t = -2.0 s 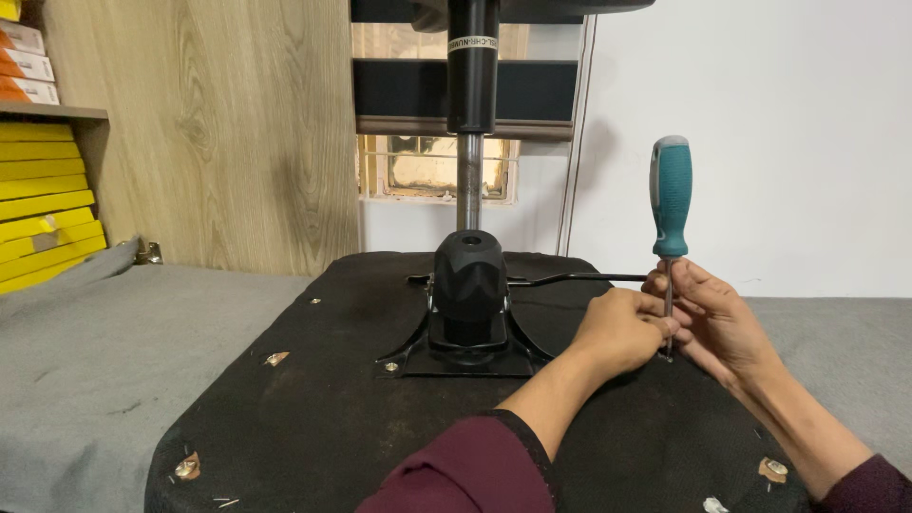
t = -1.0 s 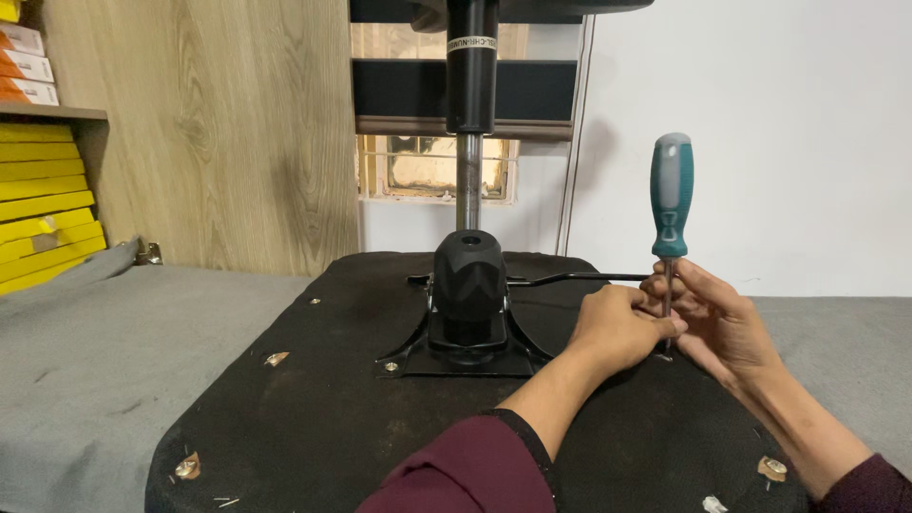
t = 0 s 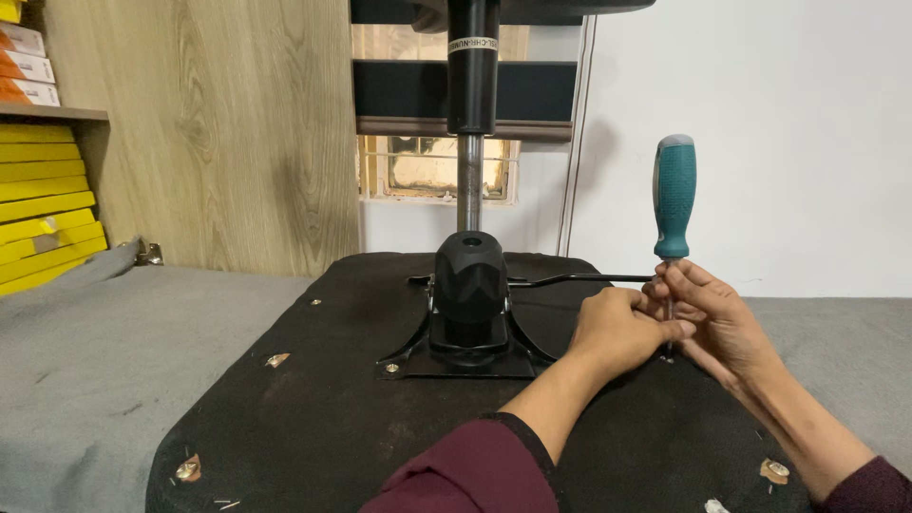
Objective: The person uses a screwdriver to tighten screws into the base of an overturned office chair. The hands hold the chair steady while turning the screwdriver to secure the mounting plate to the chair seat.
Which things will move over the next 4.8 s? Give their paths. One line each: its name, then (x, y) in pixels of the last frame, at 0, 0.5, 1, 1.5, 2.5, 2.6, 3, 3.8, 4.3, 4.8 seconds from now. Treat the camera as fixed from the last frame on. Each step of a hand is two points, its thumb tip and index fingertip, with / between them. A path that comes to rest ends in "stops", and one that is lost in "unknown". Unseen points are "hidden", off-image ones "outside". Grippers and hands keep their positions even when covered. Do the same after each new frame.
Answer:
left hand: (679, 332)/(657, 328) (682, 325)/(668, 319) (684, 322)/(668, 329) (680, 324)/(670, 320) (668, 314)/(672, 315) (671, 316)/(671, 317) (681, 321)/(661, 321) (676, 322)/(660, 318) (673, 320)/(661, 317) (689, 327)/(660, 326)

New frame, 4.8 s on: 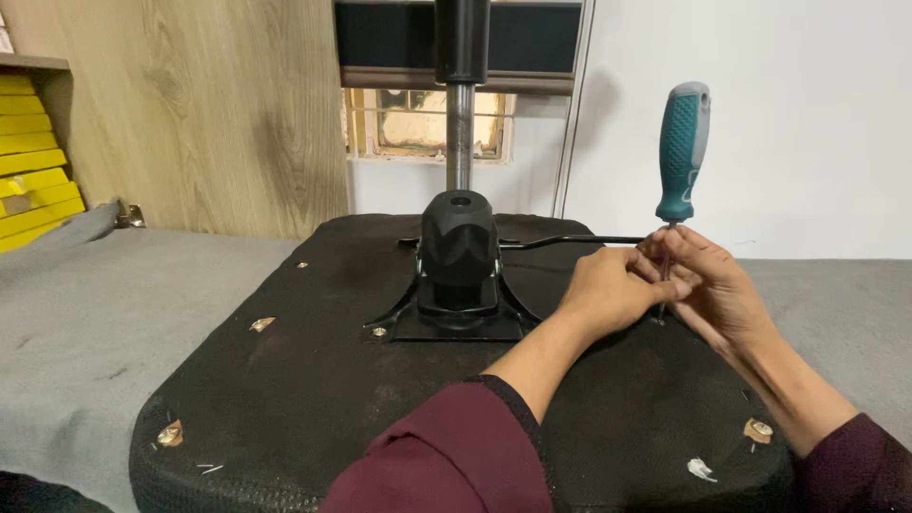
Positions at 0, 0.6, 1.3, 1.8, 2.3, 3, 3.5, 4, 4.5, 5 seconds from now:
left hand: (682, 291)/(652, 290) (682, 301)/(652, 299) (674, 294)/(664, 293) (670, 297)/(651, 293) (674, 291)/(655, 287) (672, 292)/(656, 290) (676, 313)/(658, 298) (668, 326)/(652, 305) (667, 329)/(653, 305) (668, 333)/(652, 314)

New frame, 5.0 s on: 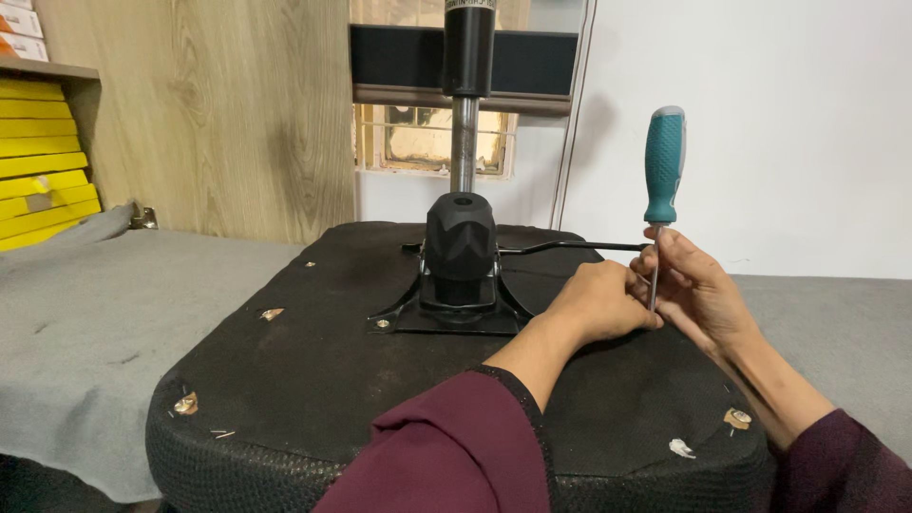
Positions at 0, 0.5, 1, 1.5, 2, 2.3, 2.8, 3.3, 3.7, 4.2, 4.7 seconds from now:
left hand: (656, 328)/(641, 311) (657, 327)/(640, 309) (656, 329)/(642, 311) (655, 327)/(641, 308) (655, 328)/(644, 312) (655, 329)/(642, 312) (656, 329)/(641, 312) (655, 329)/(644, 310) (656, 327)/(644, 310) (658, 323)/(642, 315) (662, 299)/(664, 296)
right hand: (671, 238)/(645, 239) (665, 245)/(641, 253) (673, 242)/(647, 254) (668, 244)/(644, 245) (665, 238)/(637, 241) (666, 239)/(638, 237) (665, 239)/(642, 240) (672, 238)/(647, 242) (677, 234)/(644, 228) (693, 174)/(658, 179) (715, 116)/(703, 95)

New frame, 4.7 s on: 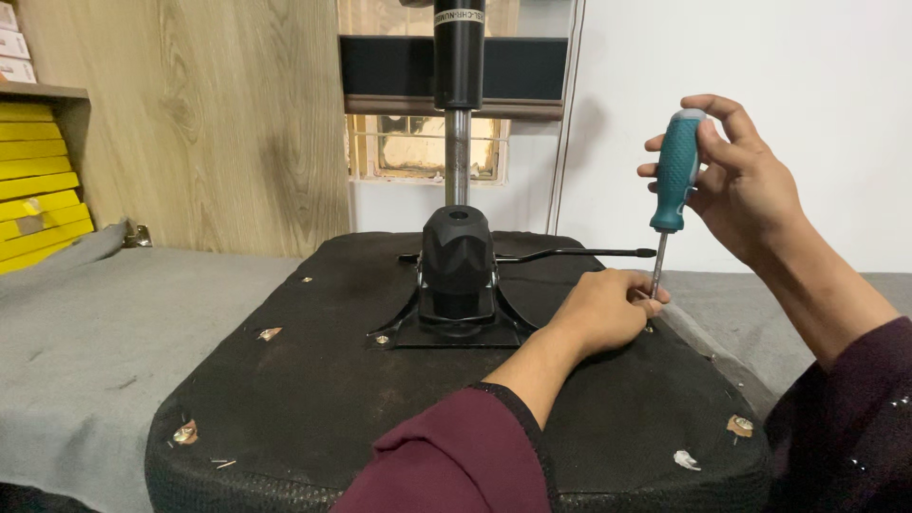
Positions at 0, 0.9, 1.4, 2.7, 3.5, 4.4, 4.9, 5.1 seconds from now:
teal and grey screwdriver: (668, 211) (660, 214) (607, 197) (571, 228) (555, 233) stops
left hand: (660, 306)/(662, 303) (657, 271)/(665, 279) (586, 265)/(588, 277) (561, 290)/(561, 292) (555, 281)/(563, 293) (555, 274)/(557, 273) (559, 276)/(543, 273) (553, 270)/(565, 263)
right hand: (705, 124)/(693, 103) (690, 120)/(665, 111) (652, 120)/(651, 74) (616, 166)/(597, 109) (534, 137)/(536, 130) (584, 149)/(551, 142) (593, 154)/(568, 132) (570, 161)/(566, 125)

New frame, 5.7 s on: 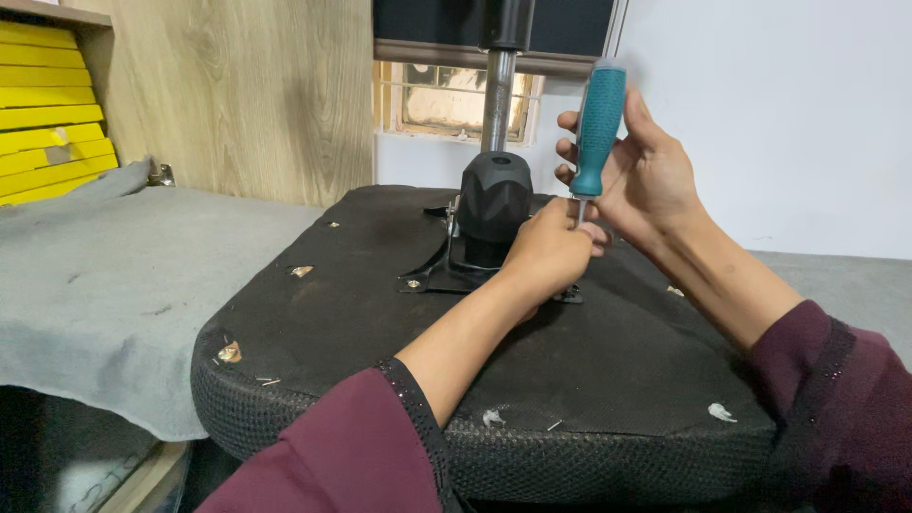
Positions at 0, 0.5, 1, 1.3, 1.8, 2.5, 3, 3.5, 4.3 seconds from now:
small dark screw: (675, 289) (675, 289) (676, 290) (677, 286) (678, 288) (683, 287) (714, 286) hidden hidden
left hand: (586, 225)/(593, 217) (584, 228)/(591, 228) (582, 225)/(591, 229) (581, 225)/(590, 227) (582, 223)/(591, 226) (581, 226)/(590, 229) (582, 225)/(591, 228) (573, 223)/(593, 221) (588, 228)/(581, 236)
right hand: (637, 92)/(598, 81) (671, 265)/(666, 266) (675, 300)/(692, 301) (670, 284)/(688, 296) (677, 294)/(688, 293) (684, 288)/(693, 283) (727, 284)/(717, 284) (749, 219)/(732, 231) (640, 99)/(604, 105)

